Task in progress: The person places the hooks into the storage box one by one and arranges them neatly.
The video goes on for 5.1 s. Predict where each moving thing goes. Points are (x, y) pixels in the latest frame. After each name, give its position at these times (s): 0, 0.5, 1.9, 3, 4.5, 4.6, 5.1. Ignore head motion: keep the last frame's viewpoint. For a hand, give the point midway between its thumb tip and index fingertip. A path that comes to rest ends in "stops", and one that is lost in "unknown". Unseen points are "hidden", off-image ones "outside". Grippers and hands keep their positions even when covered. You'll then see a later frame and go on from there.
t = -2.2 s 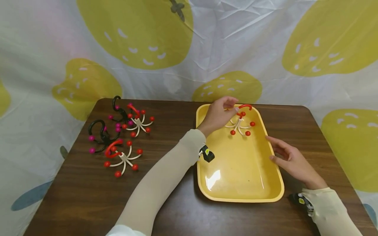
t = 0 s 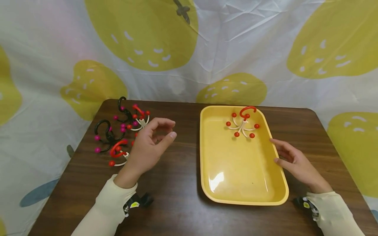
red and white multi-prong hook: (123, 155) (123, 155) (129, 156) (130, 157) (157, 136) (160, 134) (174, 124)
left hand: (178, 129) (146, 130) (124, 145) (123, 143) (152, 120) (155, 117) (172, 107)

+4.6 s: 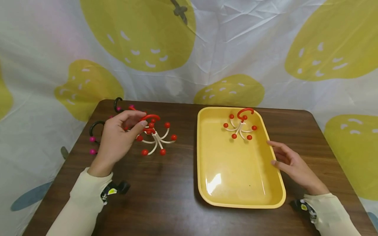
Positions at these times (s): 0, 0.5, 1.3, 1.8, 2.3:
red and white multi-prong hook: (156, 136) (170, 126) (196, 119) (213, 121) (217, 122)
left hand: (151, 118) (169, 108) (197, 102) (216, 103) (222, 106)

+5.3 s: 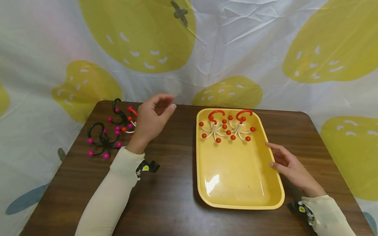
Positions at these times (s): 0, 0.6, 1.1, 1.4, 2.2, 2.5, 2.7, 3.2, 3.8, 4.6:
red and white multi-prong hook: (133, 122) (133, 122) (133, 122) (139, 124) (139, 124) (140, 124) (142, 124) (146, 124) (151, 124) (171, 129)
left hand: (178, 103) (146, 107) (140, 110) (141, 110) (139, 110) (139, 110) (140, 110) (142, 109) (146, 108) (166, 112)

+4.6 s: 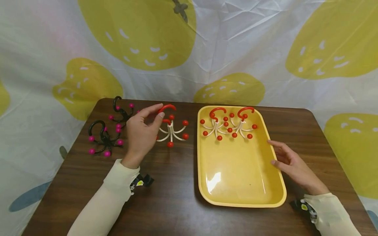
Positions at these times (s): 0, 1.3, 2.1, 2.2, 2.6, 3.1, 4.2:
red and white multi-prong hook: (170, 127) (214, 140) (238, 143) (239, 143) (245, 144) (246, 147) (246, 148)
left hand: (167, 110) (217, 122) (242, 126) (245, 127) (252, 128) (254, 132) (253, 133)

